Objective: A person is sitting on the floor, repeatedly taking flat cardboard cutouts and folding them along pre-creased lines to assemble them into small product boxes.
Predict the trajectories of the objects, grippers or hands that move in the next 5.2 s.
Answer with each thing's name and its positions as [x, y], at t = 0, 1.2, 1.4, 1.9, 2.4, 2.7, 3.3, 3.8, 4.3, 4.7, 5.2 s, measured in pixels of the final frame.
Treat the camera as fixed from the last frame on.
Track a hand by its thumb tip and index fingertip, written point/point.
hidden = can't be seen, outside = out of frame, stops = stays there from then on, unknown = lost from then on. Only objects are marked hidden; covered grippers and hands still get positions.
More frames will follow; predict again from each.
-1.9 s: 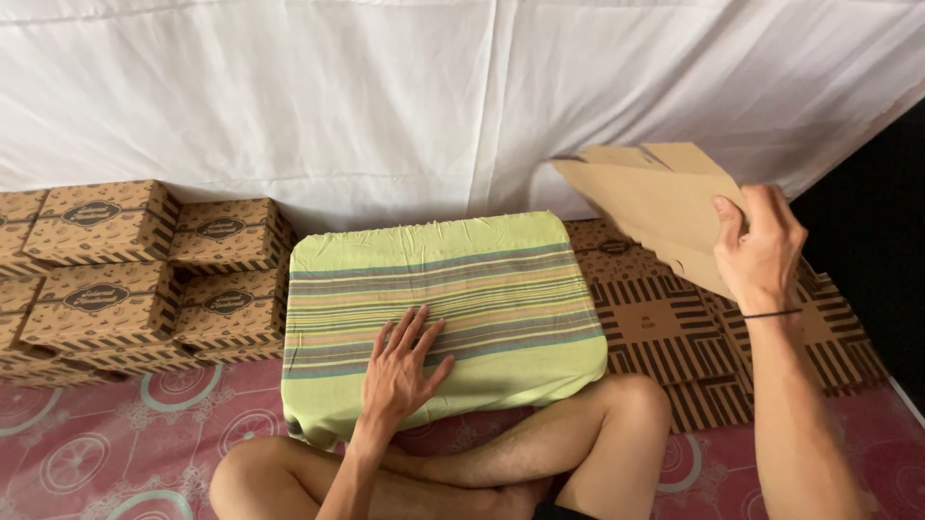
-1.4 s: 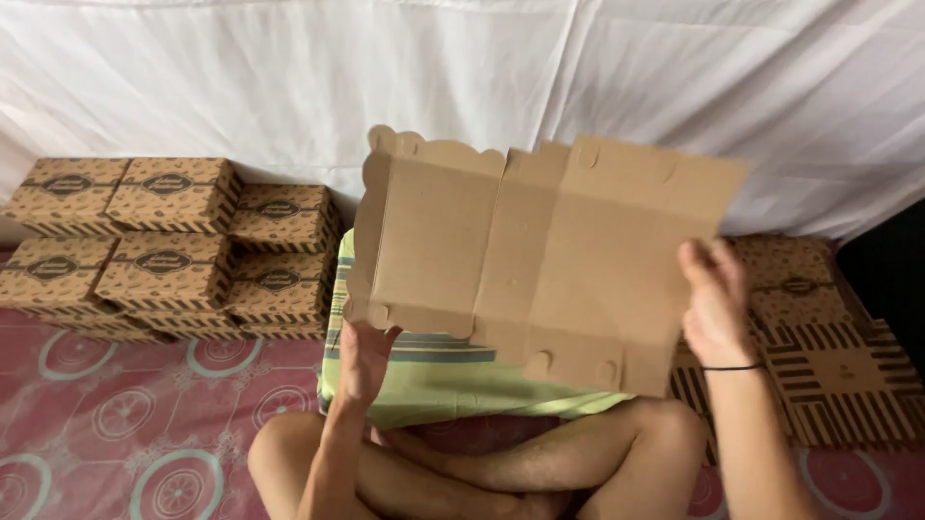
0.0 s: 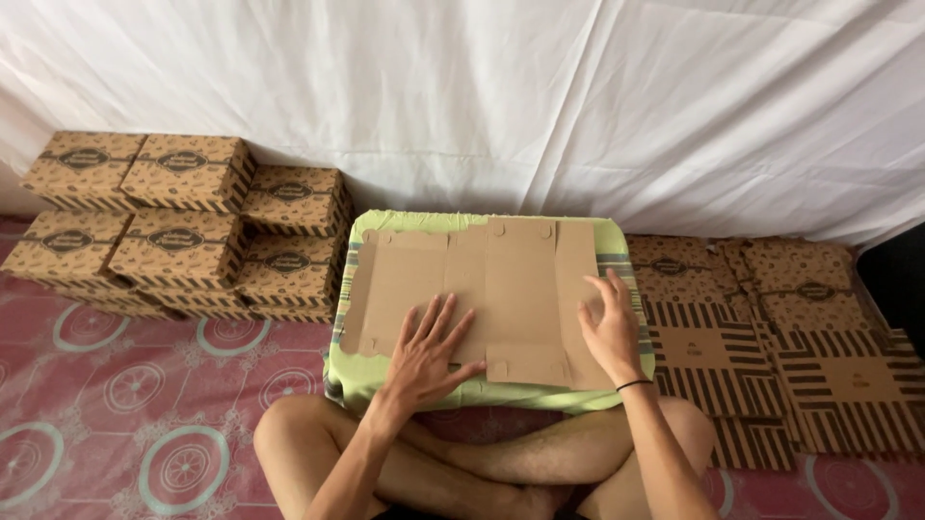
printed cardboard box cutout: [484, 299] [489, 294] [485, 287] [484, 279] [482, 275] [484, 275] [480, 272] stops
left hand: [490, 368]/[474, 313] [437, 382]/[437, 379] [453, 353]/[448, 327] [482, 376]/[480, 321] [506, 381]/[507, 347] [449, 373]/[449, 341] [453, 376]/[468, 349] [454, 378]/[471, 335] [413, 370]/[419, 337] [453, 370]/[426, 342] [415, 370]/[416, 342]
right hand: [582, 305]/[588, 278] [541, 396]/[526, 389] [540, 352]/[533, 336] [517, 355]/[512, 327] [501, 380]/[502, 325] [522, 380]/[529, 326] [532, 382]/[523, 352] [521, 373]/[496, 340] [565, 367]/[561, 337] [484, 383]/[483, 348] [495, 380]/[477, 351]

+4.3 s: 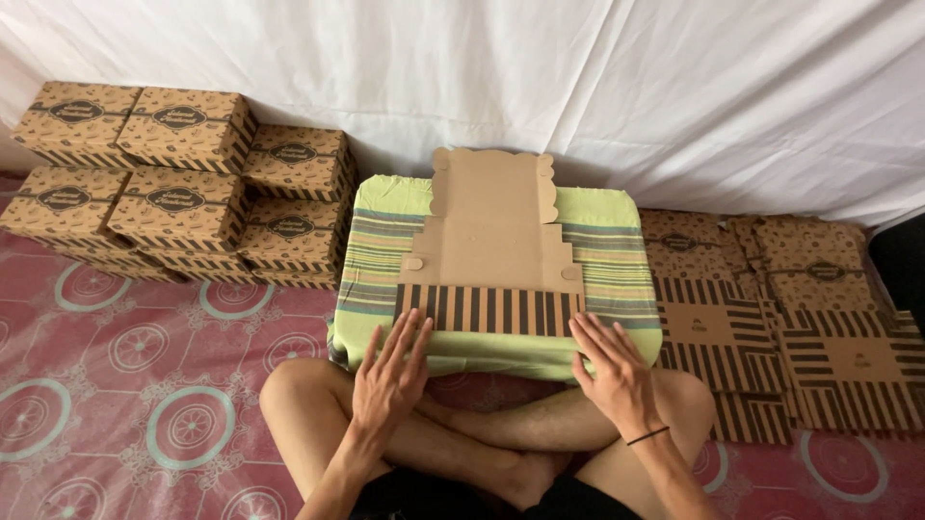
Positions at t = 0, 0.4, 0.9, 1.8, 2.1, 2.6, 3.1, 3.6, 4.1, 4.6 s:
printed cardboard box cutout: [491, 248] [489, 251] [485, 251] [491, 250] [493, 253] [495, 253] [489, 267] [487, 272] [488, 273] [489, 281]
left hand: [420, 352]/[428, 320] [460, 352]/[434, 323] [421, 351]/[423, 323] [540, 379]/[553, 339] [460, 370]/[461, 332] [470, 345]/[463, 308] [454, 352]/[452, 333] [450, 264]/[427, 255] [494, 312]/[482, 274] [489, 340]/[499, 321]
right hand: [576, 352]/[573, 322] [492, 366]/[492, 331] [503, 364]/[486, 334] [569, 358]/[560, 337] [577, 355]/[562, 337] [534, 353]/[531, 317] [542, 356]/[539, 339] [528, 260]/[530, 251] [491, 303]/[491, 266] [490, 344]/[491, 305]

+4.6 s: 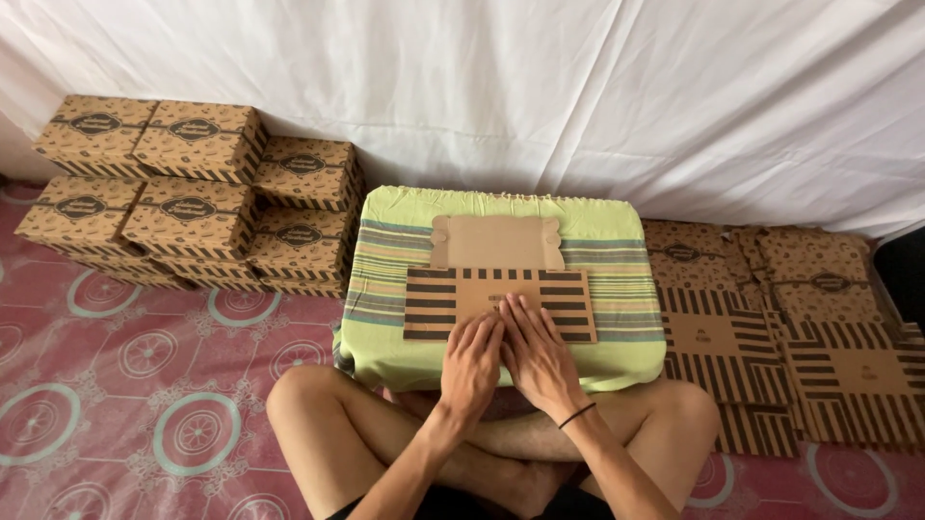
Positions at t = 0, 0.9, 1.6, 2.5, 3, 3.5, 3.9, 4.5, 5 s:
printed cardboard box cutout: [497, 282] [500, 282] [501, 279] [507, 277] [504, 277] [502, 276] [500, 277] [502, 275] [528, 284]
left hand: [497, 340]/[506, 321] [516, 375]/[473, 326] [422, 357]/[429, 326] [458, 367]/[471, 325] [480, 372]/[474, 327] [507, 371]/[494, 320] [464, 334]/[445, 327] [498, 332]/[480, 265] [501, 295]/[495, 299]
right hand: [498, 344]/[499, 305] [559, 360]/[560, 332] [566, 357]/[563, 330] [557, 363]/[538, 337] [547, 355]/[543, 327] [524, 363]/[514, 320] [515, 356]/[512, 320] [524, 337]/[518, 320] [686, 335]/[711, 322]

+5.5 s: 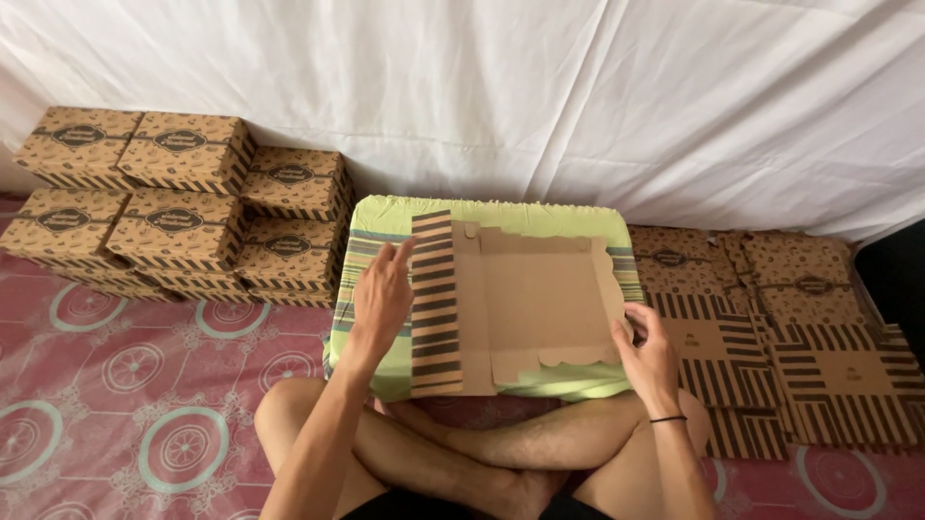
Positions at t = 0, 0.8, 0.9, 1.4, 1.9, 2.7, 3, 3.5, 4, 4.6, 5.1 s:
printed cardboard box cutout: [509, 305] [525, 284] [515, 280] [503, 267] [497, 257] [491, 255] [489, 239] [488, 241] [482, 241] stops
left hand: [395, 268]/[413, 244] [491, 317]/[484, 302] [524, 391]/[516, 340] [483, 363]/[482, 344] [503, 383]/[507, 358] [496, 380]/[505, 350] [499, 366]/[496, 332] [480, 365]/[464, 334] [468, 355]/[463, 335] [489, 368]/[466, 340] [431, 359]/[421, 343]
right hand: [613, 324]/[627, 306] [567, 408]/[567, 380] [524, 423]/[530, 386] [529, 381]/[523, 359] [521, 394]/[511, 357] [511, 381]/[504, 347] [499, 369]/[496, 332] [530, 368]/[539, 329] [546, 373]/[530, 336] [522, 375]/[500, 333] [546, 364]/[531, 341]

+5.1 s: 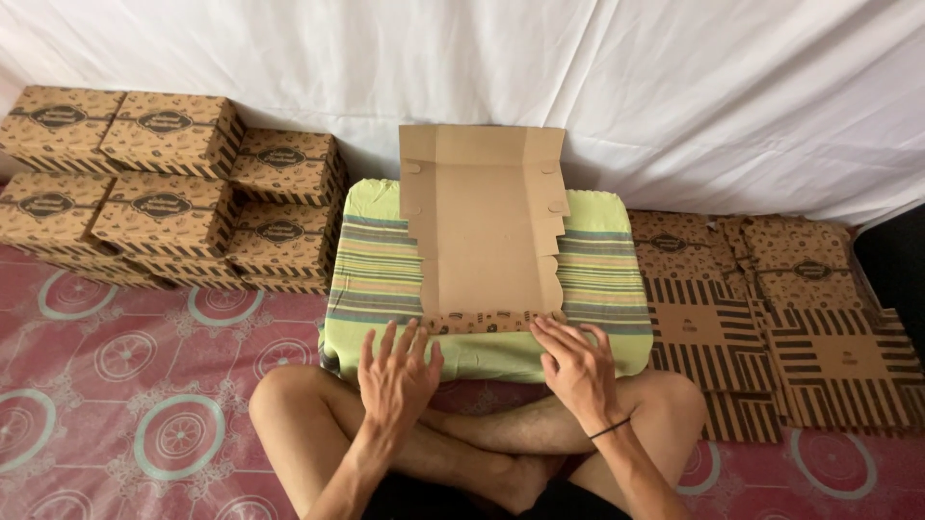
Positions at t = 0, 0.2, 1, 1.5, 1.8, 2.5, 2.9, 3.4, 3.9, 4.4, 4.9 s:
printed cardboard box cutout: [486, 228] [486, 228] [502, 251] [508, 247] [510, 248] [504, 245] [504, 242] [501, 246] stops
left hand: [434, 343]/[424, 327] [485, 359]/[480, 322] [466, 371]/[459, 330] [456, 312]/[449, 299] [455, 256]/[444, 263] [511, 283]/[499, 249] [508, 290]/[504, 253] [482, 314]/[488, 299] [475, 351]/[491, 321] [456, 345]/[453, 318] [455, 347]/[457, 311]
right hand: [549, 348]/[535, 325] [548, 348]/[532, 324] [534, 363]/[535, 351] [560, 313]/[560, 308] [541, 248]/[551, 245] [536, 252]/[557, 237] [509, 292]/[505, 259] [528, 296]/[532, 270] [527, 347]/[525, 314] [527, 343]/[525, 318] [504, 349]/[486, 320]

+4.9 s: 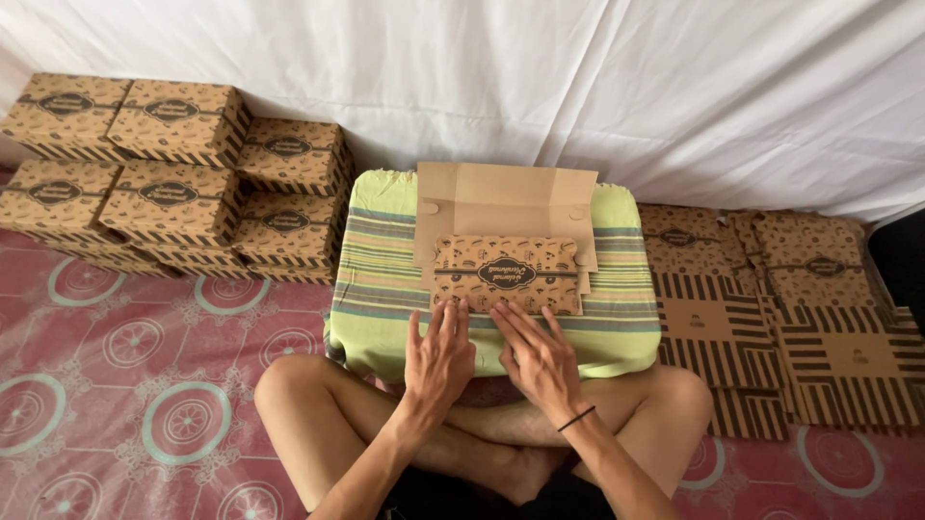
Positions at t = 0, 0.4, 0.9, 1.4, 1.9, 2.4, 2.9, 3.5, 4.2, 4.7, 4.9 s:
printed cardboard box cutout: [506, 240] [506, 238] [507, 237] [510, 239] [504, 239] [503, 238] [526, 242] [499, 272] [511, 272] stops
left hand: [460, 340]/[463, 303] [456, 340]/[462, 303] [544, 355]/[548, 309] [466, 343]/[459, 305] [499, 291]/[500, 245] [504, 295]/[499, 237] [485, 294]/[479, 297] [381, 276]/[375, 291] [403, 328]/[410, 302] [412, 308]/[403, 281] [416, 304]/[425, 296]
right hand: [510, 343]/[493, 313] [570, 335]/[555, 309] [568, 335]/[555, 310] [574, 333]/[557, 311] [518, 278]/[523, 241] [538, 255]/[548, 226] [594, 264]/[616, 234] [634, 314]/[620, 283] [638, 344]/[627, 331] [615, 323]/[637, 293] [617, 340]/[598, 327]

